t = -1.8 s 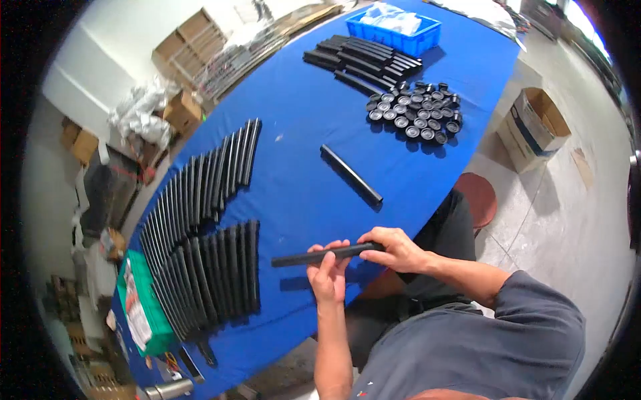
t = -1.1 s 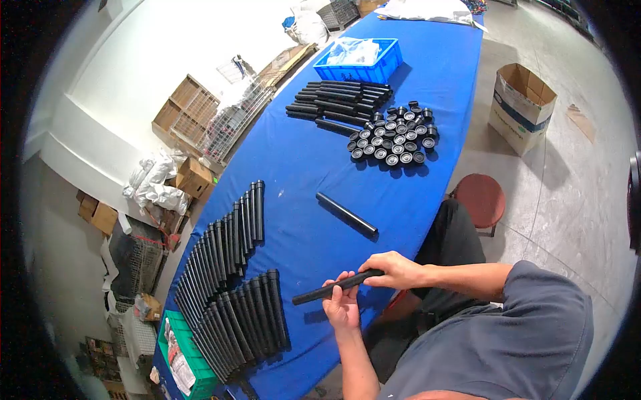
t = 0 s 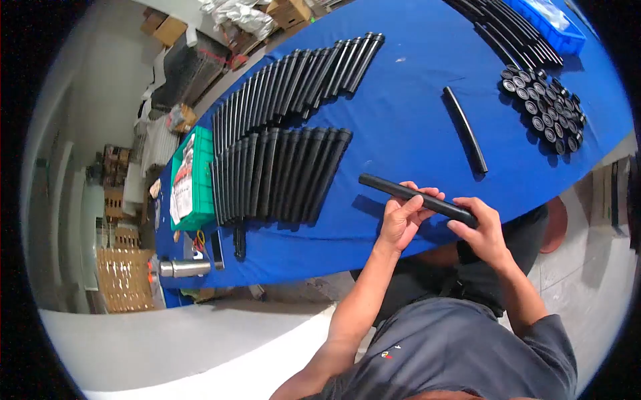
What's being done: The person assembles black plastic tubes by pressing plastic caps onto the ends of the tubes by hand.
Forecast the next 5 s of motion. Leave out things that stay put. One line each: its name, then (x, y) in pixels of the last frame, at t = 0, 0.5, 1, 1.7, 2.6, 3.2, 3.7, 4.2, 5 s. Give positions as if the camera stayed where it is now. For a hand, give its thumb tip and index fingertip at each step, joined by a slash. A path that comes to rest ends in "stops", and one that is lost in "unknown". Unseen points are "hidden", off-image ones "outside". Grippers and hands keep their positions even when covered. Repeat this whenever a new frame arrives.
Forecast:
black plastic tube with cap: (419, 198) (413, 198) (413, 197) (417, 199) (416, 198) (384, 149) (306, 69) stops
left hand: (418, 198)/(417, 187) (418, 197)/(416, 185) (419, 198)/(415, 186) (420, 200)/(415, 187) (420, 198)/(418, 185) (364, 169)/(363, 148) (307, 78)/(297, 73) (308, 78)/(298, 71) (418, 137)/(411, 125)
right hand: (454, 222)/(456, 204) (454, 216)/(455, 199) (458, 220)/(457, 207) (456, 222)/(457, 210) (455, 220)/(452, 205) (441, 211)/(444, 175) (438, 199)/(440, 181) (438, 199)/(440, 187) (439, 205)/(441, 197)

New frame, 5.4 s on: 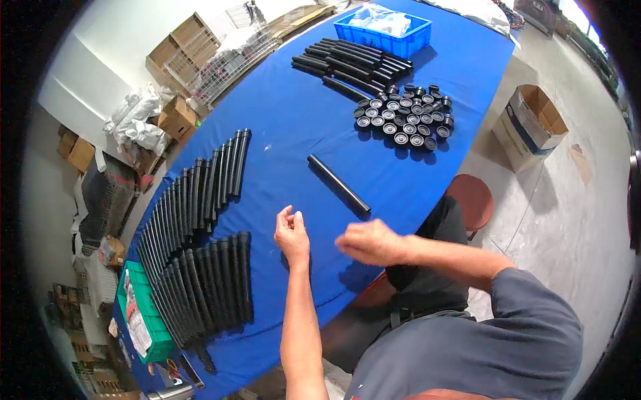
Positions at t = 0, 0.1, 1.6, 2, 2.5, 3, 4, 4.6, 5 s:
round black plastic cap: hidden hidden hidden (370, 164) (376, 180) stops
round black plastic cap: hidden hidden hidden (360, 121) (360, 121) (363, 122) (373, 155) stops
right hand: (344, 247)/(342, 241) (349, 195)/(341, 180) (369, 141)/(340, 138) (373, 168)/(339, 165) (383, 175)/(341, 175) (368, 127)/(362, 125) (376, 185)/(377, 178) (374, 129)/(380, 120) (363, 118)/(366, 107)

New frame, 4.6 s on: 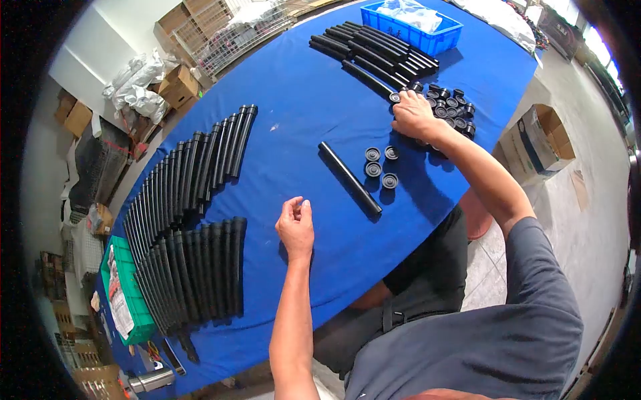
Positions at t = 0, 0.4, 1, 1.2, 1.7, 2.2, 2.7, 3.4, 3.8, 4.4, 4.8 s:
round black plastic cap: hidden hidden hidden (391, 105) (379, 138) (376, 138) (378, 137) (383, 138) stops
round black plastic cap: hidden hidden hidden hidden hidden (413, 149) (416, 174) stops
left hand: (306, 201)/(302, 199) (305, 201)/(303, 200) (305, 201)/(302, 200) (305, 200)/(303, 201) (305, 201)/(303, 201) (306, 201)/(303, 201) (282, 152)/(268, 146) (293, 157)/(280, 153) stops
right hand: (394, 125)/(401, 117) (382, 111)/(387, 100) (388, 115)/(388, 98) (388, 117)/(386, 99) (382, 148)/(378, 132) (415, 155)/(411, 141) (384, 141)/(387, 127) (396, 139)/(376, 133) (381, 96)/(388, 84) (380, 59)/(388, 38) (414, 40)/(414, 40)

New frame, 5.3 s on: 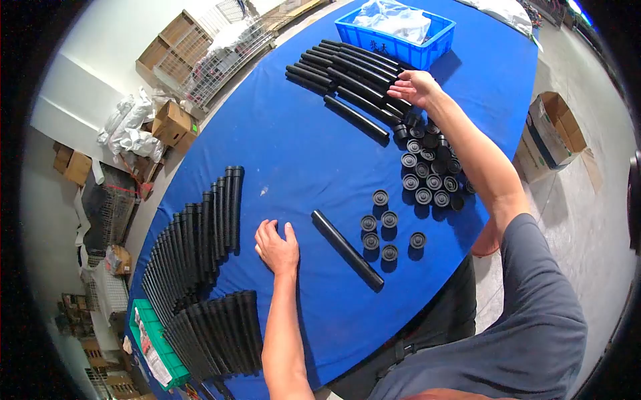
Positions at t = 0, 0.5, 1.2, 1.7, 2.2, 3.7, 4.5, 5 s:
black plastic tube: hidden hidden (281, 107) (281, 107) (281, 107) (286, 297) (321, 277) (317, 267)
pair of black plastic tubes: hidden (364, 73) (365, 71) (361, 70) (326, 151) (307, 194) (328, 257) (336, 261)
left hand: (288, 226)/(274, 223) (288, 225)/(274, 223) (288, 226)/(275, 223) (288, 226)/(274, 223) (285, 226)/(272, 221) (301, 321)/(284, 309) (354, 283)/(336, 256) (346, 263)/(336, 247)
right hand: (398, 75)/(398, 76) (392, 75)/(390, 73) (382, 73)/(401, 69) (385, 75)/(406, 64) (358, 125)/(358, 108) (326, 159)/(308, 152) (304, 226)/(283, 230) (298, 219)/(280, 215)

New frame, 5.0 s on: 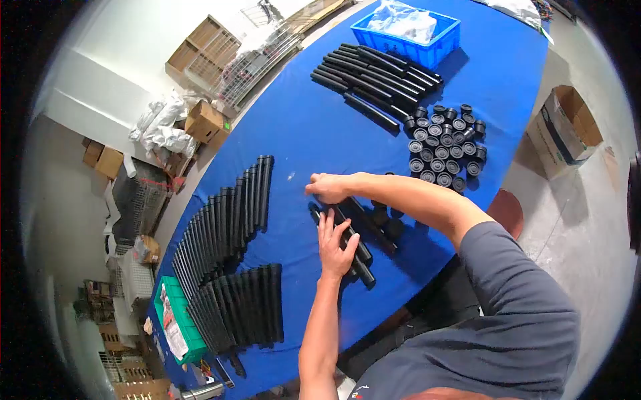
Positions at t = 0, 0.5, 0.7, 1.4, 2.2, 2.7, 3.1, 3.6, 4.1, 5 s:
black plastic tube: (374, 226) (374, 226) (374, 226) (374, 226) (374, 226) (374, 226) (374, 226) (377, 209) (388, 181) (388, 182)
black plastic tube: (333, 240) (335, 227) (335, 226) (335, 226) (335, 226) (335, 226) (334, 229) (341, 213) (350, 181) (350, 184)
pair of black plastic tubes: (351, 237) (355, 223) (355, 223) (355, 223) (355, 223) (355, 223) (352, 224) (359, 208) (366, 177) (364, 178)
black plastic tube: hidden hidden hidden hidden (335, 152) (319, 267) (334, 252) (341, 231) (348, 194) (338, 201)
black plastic tube: hidden hidden hidden hidden (351, 157) (328, 263) (377, 272) (450, 285) (422, 269) (430, 268)
round black plastic cap: (421, 217) (421, 217) (421, 217) (421, 217) (421, 217) (421, 217) (421, 217) (421, 217) (432, 202) (431, 202)
left hand: (357, 236)/(350, 222) (346, 213)/(332, 200) (349, 213)/(333, 200) (346, 212)/(331, 200) (287, 239)/(289, 228) (320, 273)/(309, 259) (378, 265)/(336, 237) (406, 247)/(379, 212) (401, 216)/(384, 179) (380, 231)/(348, 205)
right hand: (319, 200)/(304, 196) (402, 76)/(403, 68) (413, 69)/(413, 64) (399, 59)/(401, 56) (346, 104)/(338, 102) (300, 240)/(284, 237) (362, 221)/(329, 206) (442, 243)/(437, 214) (432, 226)/(432, 191) (442, 227)/(444, 198)

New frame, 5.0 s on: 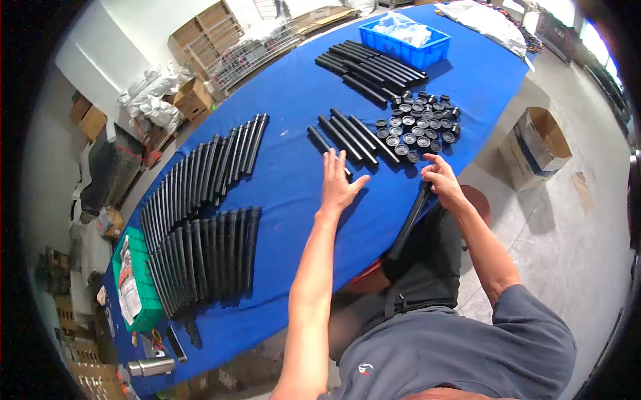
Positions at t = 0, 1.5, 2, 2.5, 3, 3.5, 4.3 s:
black plastic tube: (411, 219) (311, 242) (350, 265) (347, 272) (336, 292) (353, 299) (323, 244)
round black plastic cap: (413, 156) (372, 182) stops
left hand: (366, 178)/(339, 152) (327, 242)/(320, 228) (335, 273)/(347, 258) (327, 283)/(337, 269) (341, 304)/(340, 293) (358, 321)/(363, 306) (342, 249)/(343, 230)
right hand: (423, 176)/(424, 157) (372, 190)/(370, 170) (367, 276)/(351, 246) (363, 277)/(362, 260) (368, 279)/(349, 251) (365, 295)/(360, 284) (361, 234)/(358, 233)

